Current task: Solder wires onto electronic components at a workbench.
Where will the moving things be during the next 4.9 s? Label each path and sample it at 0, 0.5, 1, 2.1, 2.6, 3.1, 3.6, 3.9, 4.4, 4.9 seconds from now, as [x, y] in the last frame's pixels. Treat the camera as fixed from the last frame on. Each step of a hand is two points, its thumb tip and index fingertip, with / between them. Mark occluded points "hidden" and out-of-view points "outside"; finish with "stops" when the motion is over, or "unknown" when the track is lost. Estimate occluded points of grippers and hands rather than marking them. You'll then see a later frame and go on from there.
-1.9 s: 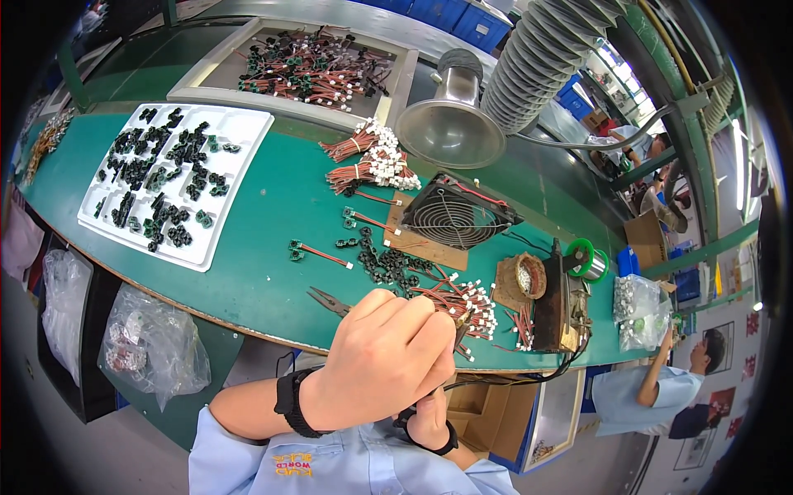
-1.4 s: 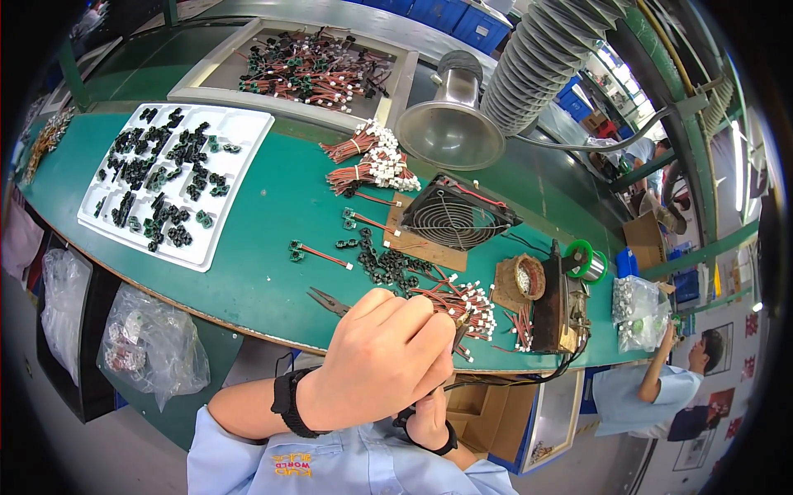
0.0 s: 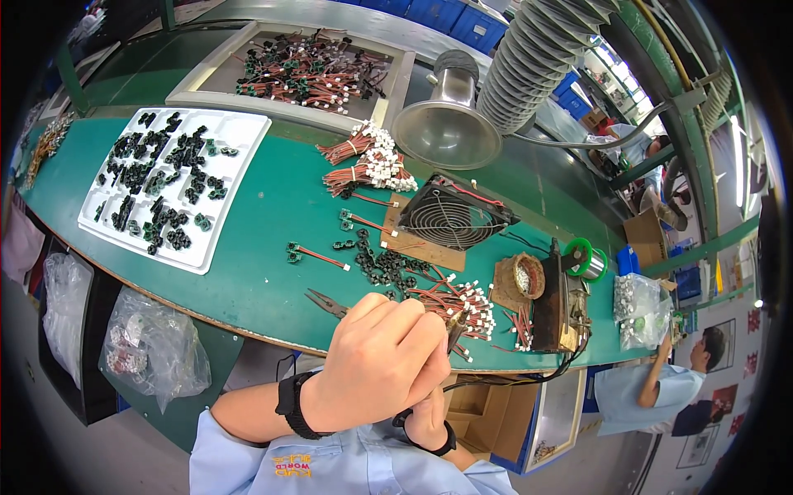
black-handled soldering iron: [452, 339] [454, 339] [440, 353] [312, 353] [340, 362] [362, 359] [381, 360] [401, 364] [379, 347] [349, 325]
yellow-handled pliers: [336, 308] [336, 308] [336, 308] [348, 319] [426, 341] [444, 366] [446, 373] [447, 371] [417, 365] [562, 309]
left hand: [436, 341]/[428, 341] [439, 343]/[430, 343] [419, 369]/[410, 368] [329, 391]/[332, 364] [353, 411]/[354, 378] [368, 410]/[370, 380] [376, 401]/[397, 370] [386, 397]/[418, 379] [377, 381]/[390, 356] [357, 354]/[368, 325]
right hand: [423, 393]/[396, 393] [423, 391]/[396, 394] [424, 383]/[406, 370] [362, 341]/[365, 325] [429, 353]/[440, 351] [434, 378]/[455, 380] [436, 387]/[459, 384] [438, 384]/[462, 378] [401, 379]/[422, 385] [548, 329]/[551, 338]

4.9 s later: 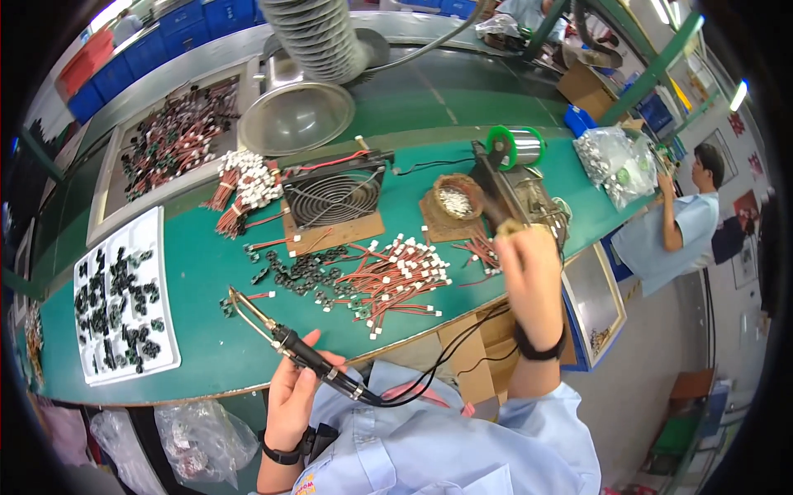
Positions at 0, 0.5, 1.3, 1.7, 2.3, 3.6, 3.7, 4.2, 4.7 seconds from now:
black-handled soldering iron: [295, 346] [301, 326] [499, 268] [477, 283] [455, 296] [403, 301] [401, 301] [424, 272] [389, 284]
yellow-handled pliers: [503, 217] [550, 211] stops
small circuit board with a red lead: [229, 304] [229, 304] [229, 304] [229, 304] [222, 318] [360, 343] [358, 345] [358, 345] [342, 336]
red-black wire with white connector: hidden hidden hidden hidden [411, 314] hidden hidden [386, 338] [374, 347]
left hand: [312, 369]/[316, 335] [318, 357]/[319, 318] [372, 379]/[373, 352] [232, 350]/[224, 328] [228, 330]/[217, 315] [364, 362]/[370, 343] [363, 363]/[369, 346] [366, 357]/[361, 335] [328, 340]/[342, 321]
right hand: [501, 245]/[511, 252] [536, 237]/[550, 243] [493, 295]/[507, 262] [465, 305]/[480, 288] [433, 320]/[442, 316] [404, 356]/[395, 336] [400, 358]/[392, 336] [397, 343]/[430, 312] [372, 352]/[395, 322]

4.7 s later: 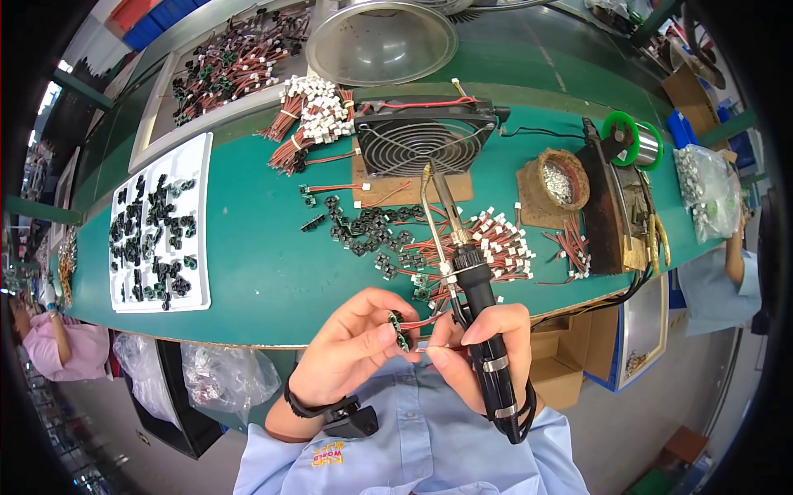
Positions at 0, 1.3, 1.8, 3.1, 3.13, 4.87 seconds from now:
black-handled soldering iron: [472, 275] [444, 283] [441, 282] [466, 272] [473, 270] hidden
small circuit board with a red lead: [400, 330] [401, 334] [407, 334] [401, 330] [398, 330] [348, 290]
red-black wire with white connector: [434, 348] hidden hidden [428, 336] [437, 332] [404, 270]
left hand: [382, 329]/[404, 306] [370, 330]/[406, 322] [379, 335]/[405, 321] [386, 342]/[389, 330] [385, 337]/[386, 327] [372, 303]/[360, 296]
right hand: [429, 348]/[469, 328] [400, 367]/[441, 344] [416, 362]/[438, 339] [428, 355]/[446, 327] [431, 353]/[453, 322] unknown

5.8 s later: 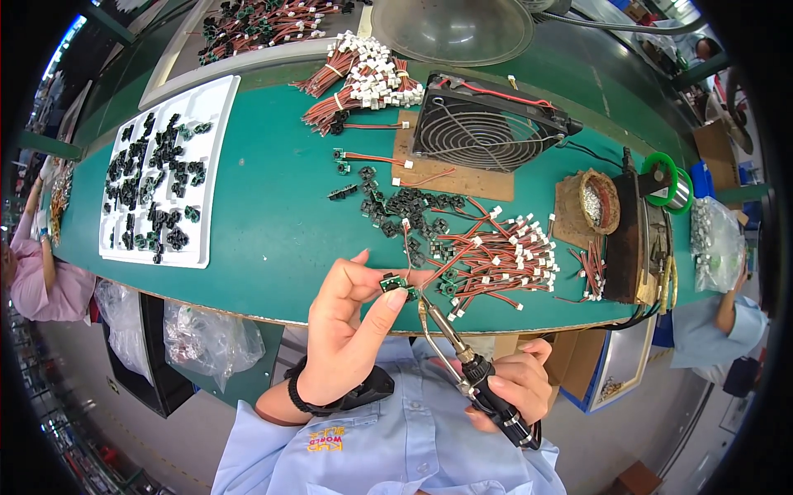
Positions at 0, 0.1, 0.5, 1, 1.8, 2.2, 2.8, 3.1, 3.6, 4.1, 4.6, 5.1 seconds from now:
black-handled soldering iron: [477, 372] [477, 373] [522, 365] [562, 313] [535, 299] [501, 325] [502, 307] [517, 294] [535, 292] [533, 318] [520, 288] [489, 293]
small circuit board with a red lead: [398, 286] [398, 286] [393, 284] [269, 237] [234, 215] stops
red-black wire with white connector: [446, 265] [447, 265] [448, 272] [308, 207] [266, 194] stops
small green circuit board: hidden hidden hidden hidden hidden hidden hidden hidden [417, 287] [422, 333] [432, 344] [426, 352]
red-black wire with white connector: hidden hidden hidden [499, 298] [483, 310] [469, 355] hidden hidden hidden hidden [453, 348] [443, 358]
left hand: [397, 295]/[384, 289] [400, 298]/[385, 289] [392, 292]/[383, 285] [256, 248]/[258, 236] [399, 326]/[406, 295] [450, 358]/[455, 348] [435, 307]/[425, 280] [459, 289]/[446, 263] [412, 306]/[413, 276] [410, 341]/[424, 309] [423, 340]/[429, 318] [409, 349]/[425, 327]
right hand: [458, 403]/[484, 380] [458, 404]/[485, 381] [503, 401]/[540, 362] [532, 311]/[547, 302] [492, 328]/[521, 323] [468, 359]/[489, 352] [474, 328]/[499, 323] [494, 293]/[508, 288] [503, 306]/[525, 299] [488, 337]/[521, 326] [460, 356]/[510, 332] [437, 361]/[484, 345]

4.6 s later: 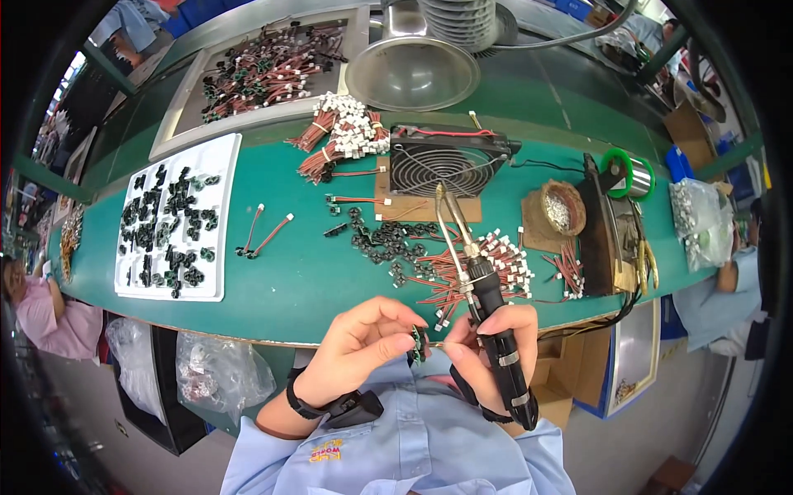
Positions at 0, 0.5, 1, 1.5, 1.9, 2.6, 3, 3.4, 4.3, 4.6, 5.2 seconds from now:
black-handled soldering iron: [486, 287] [459, 294] [454, 297] [453, 294] [452, 293] [459, 294] [494, 340] [463, 379] stops
small green circuit board: [418, 344] [413, 351] [410, 351] [413, 351] [414, 352] [415, 357] [388, 328] [387, 315] [390, 314] stops
red-black wire with white connector: [436, 345] [427, 353] [429, 355] [432, 352] [433, 351] [433, 349] [425, 309] [424, 289] stops
left hand: [409, 340]/[413, 323] [398, 348]/[410, 330] [397, 346]/[406, 330] [400, 347]/[407, 330] [400, 350]/[407, 333] [408, 359]/[406, 344] [390, 331]/[376, 318] [386, 318]/[370, 311] [391, 319]/[376, 312] stops
right hand: [443, 352]/[482, 324] [423, 358]/[457, 335] [416, 359]/[453, 335] [420, 356]/[454, 335] [428, 357]/[448, 334] [438, 353]/[456, 337] [461, 379]/[495, 352] [450, 414]/[466, 388] [452, 409]/[466, 385] stops

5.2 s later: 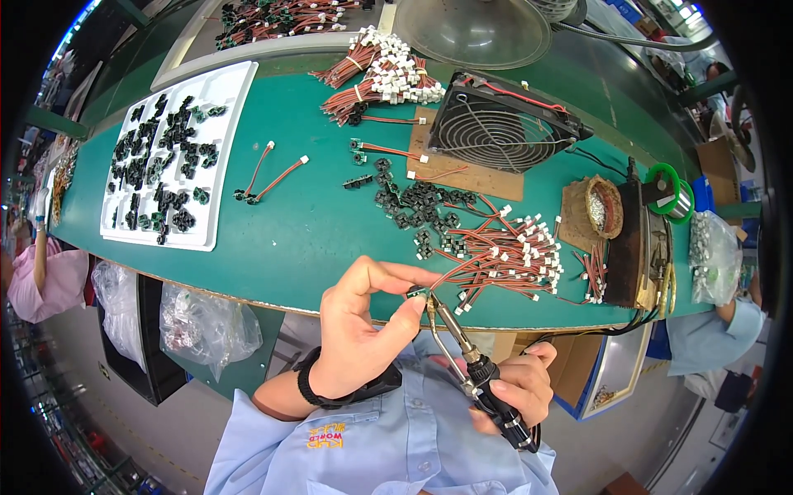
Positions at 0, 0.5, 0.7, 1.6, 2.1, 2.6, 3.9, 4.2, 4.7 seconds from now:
black-handled soldering iron: [481, 372] [480, 373] [480, 373] [497, 289] [542, 284] [499, 313] [496, 286] [484, 285] [482, 286]
small green circuit board: [419, 295] [418, 293] [419, 293] [353, 285] [390, 298] hidden [418, 322] stops
red-black wire with white connector: [461, 265] [461, 265] [460, 266] [389, 247] [419, 264] hidden [453, 317] stops
red-black wire with white connector: hidden hidden hidden [468, 299] [478, 299] [455, 337] [448, 351] [442, 354] [440, 354]
left hand: [418, 301]/[402, 291] [416, 300]/[400, 290] [418, 300]/[402, 290] [345, 287]/[331, 279] [381, 304]/[384, 290] [427, 341]/[443, 332] [400, 320]/[429, 299] [391, 313]/[424, 298] [393, 315]/[429, 298]
right hand: [460, 403]/[485, 386] [460, 404]/[484, 386] [460, 405]/[486, 386] [467, 317]/[480, 301] [477, 304]/[512, 308] [461, 344]/[484, 341] [438, 352]/[491, 335] [426, 355]/[478, 338] [427, 357]/[474, 338]

